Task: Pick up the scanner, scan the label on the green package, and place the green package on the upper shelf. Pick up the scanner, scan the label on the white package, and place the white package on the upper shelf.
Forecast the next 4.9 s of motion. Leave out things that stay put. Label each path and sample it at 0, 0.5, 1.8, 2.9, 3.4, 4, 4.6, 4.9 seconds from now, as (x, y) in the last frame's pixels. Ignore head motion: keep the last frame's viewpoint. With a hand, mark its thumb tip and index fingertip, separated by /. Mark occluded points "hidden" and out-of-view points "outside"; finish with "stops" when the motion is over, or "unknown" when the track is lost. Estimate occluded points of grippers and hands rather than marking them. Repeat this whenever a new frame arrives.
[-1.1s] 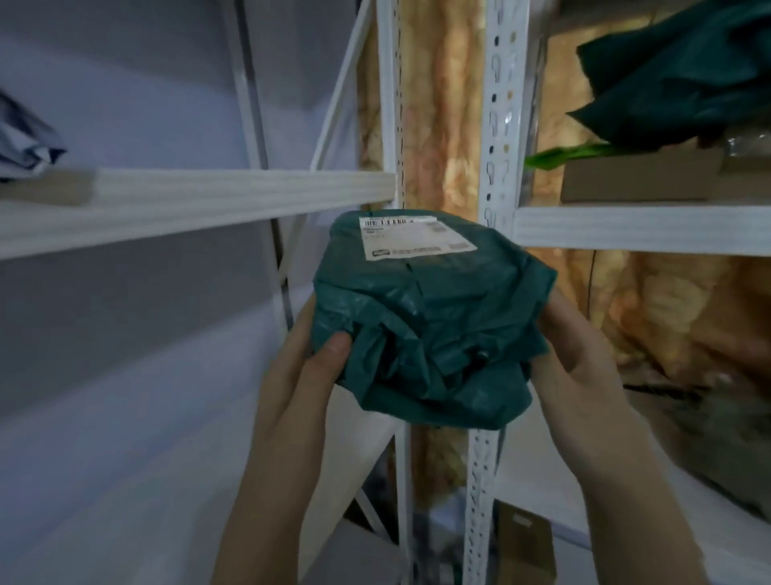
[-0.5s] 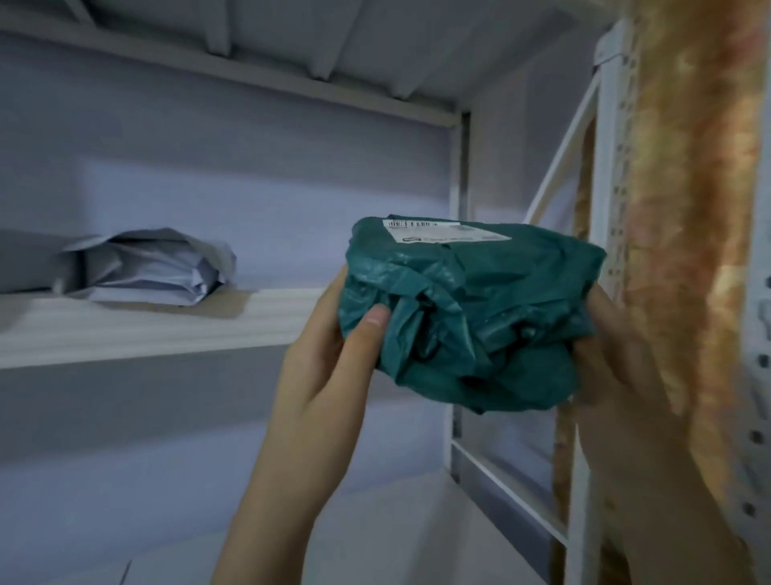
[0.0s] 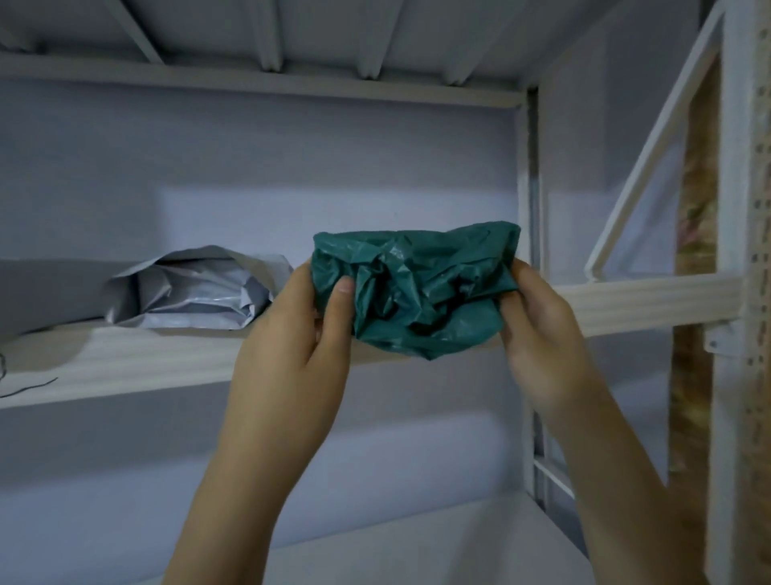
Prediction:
green plastic mailer package: (413, 287) (394, 281) hidden hidden hidden hidden hidden hidden
left hand: (348, 266)/(370, 271) (334, 268)/(321, 281) outside outside outside outside outside outside
right hand: (479, 279)/(462, 255) (445, 274)/(434, 259) outside outside outside outside outside outside

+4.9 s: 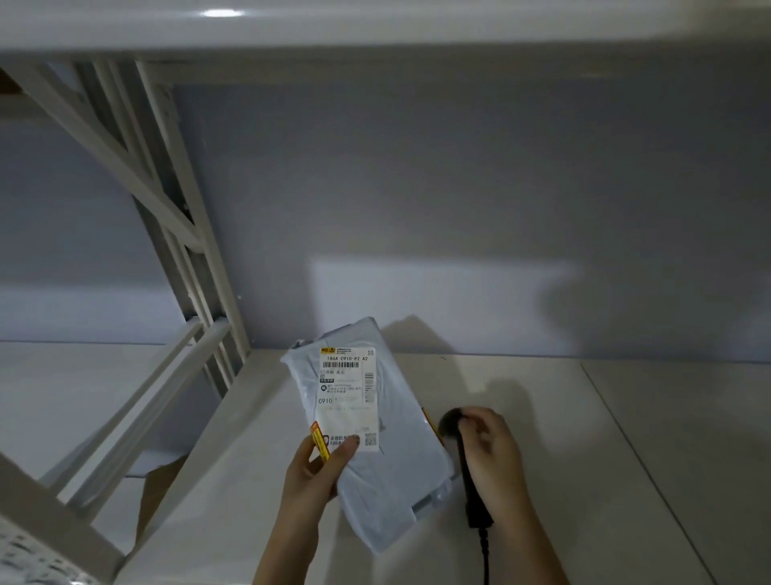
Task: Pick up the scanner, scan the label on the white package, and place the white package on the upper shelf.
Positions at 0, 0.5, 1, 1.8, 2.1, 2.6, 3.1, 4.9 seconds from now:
white plastic mailer package with yellow sticker: (367, 431) (360, 433) (384, 424) (391, 413) (391, 415) (359, 423) (380, 422) hidden
black corded barcode scanner: (467, 461) (472, 458) (505, 431) (453, 450) (458, 448) (471, 439) (478, 447) hidden
left hand: (355, 443)/(344, 426) (352, 452)/(339, 433) (379, 454)/(364, 432) (408, 453)/(387, 431) (406, 454)/(386, 432) (359, 446)/(345, 435) (362, 426)/(360, 417) unknown
right hand: (464, 423)/(457, 414) (455, 464)/(453, 469) (474, 429)/(476, 436) (421, 456)/(430, 477) (426, 452)/(435, 468) (452, 425)/(468, 427) (469, 427)/(488, 441) unknown

